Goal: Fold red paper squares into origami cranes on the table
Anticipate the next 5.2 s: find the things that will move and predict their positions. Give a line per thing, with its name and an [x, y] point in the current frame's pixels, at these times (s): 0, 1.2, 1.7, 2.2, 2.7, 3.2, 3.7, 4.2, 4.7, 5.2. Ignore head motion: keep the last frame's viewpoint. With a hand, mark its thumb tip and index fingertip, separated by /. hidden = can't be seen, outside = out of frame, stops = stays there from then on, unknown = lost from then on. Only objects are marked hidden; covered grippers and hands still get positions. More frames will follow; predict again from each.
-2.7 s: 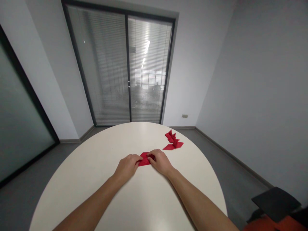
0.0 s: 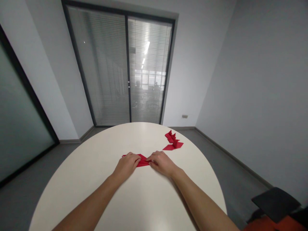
left hand: [139, 159]/[142, 161] [140, 165]/[142, 156] [135, 161]/[135, 151] [141, 166]/[142, 155] [141, 165]/[142, 155] [141, 164]/[143, 155] [137, 161]/[142, 157] [137, 159]/[141, 158] [137, 158]/[141, 158] [142, 162]/[143, 157]
right hand: [151, 162]/[146, 161] [141, 173]/[140, 156] [141, 173]/[141, 157] [146, 171]/[143, 157] [154, 161]/[151, 163] [155, 157]/[153, 159] [156, 158]/[151, 159] [156, 154]/[154, 156] [150, 163]/[146, 155] [152, 156]/[149, 156]

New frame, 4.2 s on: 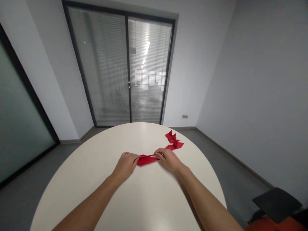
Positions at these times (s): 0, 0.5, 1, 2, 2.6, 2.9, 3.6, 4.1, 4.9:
left hand: [138, 159]/[142, 158] [138, 158]/[142, 158] [144, 162]/[144, 157] [138, 156]/[138, 156] [145, 167]/[149, 161] [143, 165]/[147, 160] [142, 163]/[146, 161] [142, 160]/[145, 160] [140, 160]/[144, 157]
right hand: [157, 154]/[155, 156] [152, 163]/[147, 155] [153, 156]/[150, 156] [153, 157]/[151, 158] [151, 160]/[147, 158] [150, 164]/[145, 161] [157, 162]/[153, 166] [158, 161]/[155, 164] [157, 161]/[148, 160]

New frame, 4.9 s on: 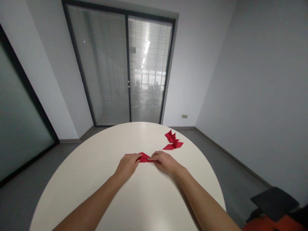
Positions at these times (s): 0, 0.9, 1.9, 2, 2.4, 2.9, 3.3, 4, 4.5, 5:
left hand: [139, 160]/[143, 157] [142, 162]/[143, 159] [145, 171]/[144, 159] [145, 172]/[145, 159] [144, 171]/[146, 157] [145, 173]/[147, 159] [145, 173]/[148, 158] [144, 175]/[147, 158] [143, 170]/[146, 158] [144, 168]/[147, 162]

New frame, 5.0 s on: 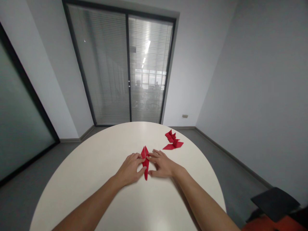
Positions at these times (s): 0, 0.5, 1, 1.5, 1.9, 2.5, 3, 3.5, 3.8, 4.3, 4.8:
left hand: [145, 168]/[148, 162] [143, 167]/[148, 162] [144, 165]/[149, 163] [141, 164]/[145, 165] [140, 162]/[143, 162] [139, 163]/[143, 162] [139, 163]/[143, 163] [142, 163]/[143, 165] [141, 162]/[142, 165] [140, 159]/[142, 160] [139, 158]/[142, 157]
right hand: [150, 174]/[145, 158] [150, 164]/[150, 165] [150, 164]/[147, 162] [149, 163]/[148, 164] [149, 159]/[149, 162] [151, 160]/[145, 158] [152, 161]/[147, 161] [149, 162]/[148, 165] [148, 162]/[146, 163] [151, 158]/[147, 157] [150, 162]/[148, 157]

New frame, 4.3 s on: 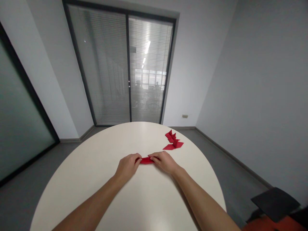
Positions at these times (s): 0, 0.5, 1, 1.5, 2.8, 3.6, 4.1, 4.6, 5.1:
partly folded red origami paper: [146, 160] [145, 159] [145, 162] [145, 163] [144, 152] [145, 153] [144, 153] [145, 155] [146, 159]
left hand: [140, 159]/[142, 160] [139, 158]/[142, 157] [139, 161]/[143, 161] [141, 161]/[143, 161] [142, 154]/[140, 152] [146, 157]/[144, 156] [146, 159]/[144, 158] [145, 159]/[144, 158] [144, 163]/[146, 162]
right hand: [151, 158]/[147, 158] [150, 162]/[148, 158] [148, 168]/[147, 161] [149, 164]/[147, 162] [146, 155]/[149, 149] [147, 155]/[152, 152] [145, 155]/[146, 156] [147, 152]/[150, 146] [147, 156]/[151, 153]

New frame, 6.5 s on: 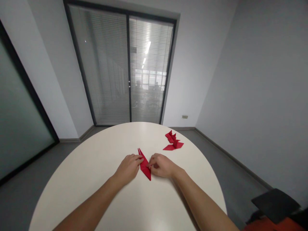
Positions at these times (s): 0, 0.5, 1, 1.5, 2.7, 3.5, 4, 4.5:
partly folded red origami paper: [145, 166] [145, 167] [146, 167] [146, 167] [145, 164] [145, 164] [145, 158] [145, 151]
left hand: [139, 164]/[146, 162] [140, 165]/[148, 161] [140, 170]/[146, 164] [142, 162]/[144, 165] [140, 160]/[142, 149] [140, 163]/[146, 160] [139, 160]/[144, 158] [140, 155]/[142, 154]
right hand: [152, 168]/[148, 170] [153, 168]/[145, 164] [153, 166]/[146, 165] [151, 162]/[148, 161] [149, 159]/[147, 155] [148, 159]/[147, 161] [150, 158]/[147, 159] [148, 155]/[146, 155]

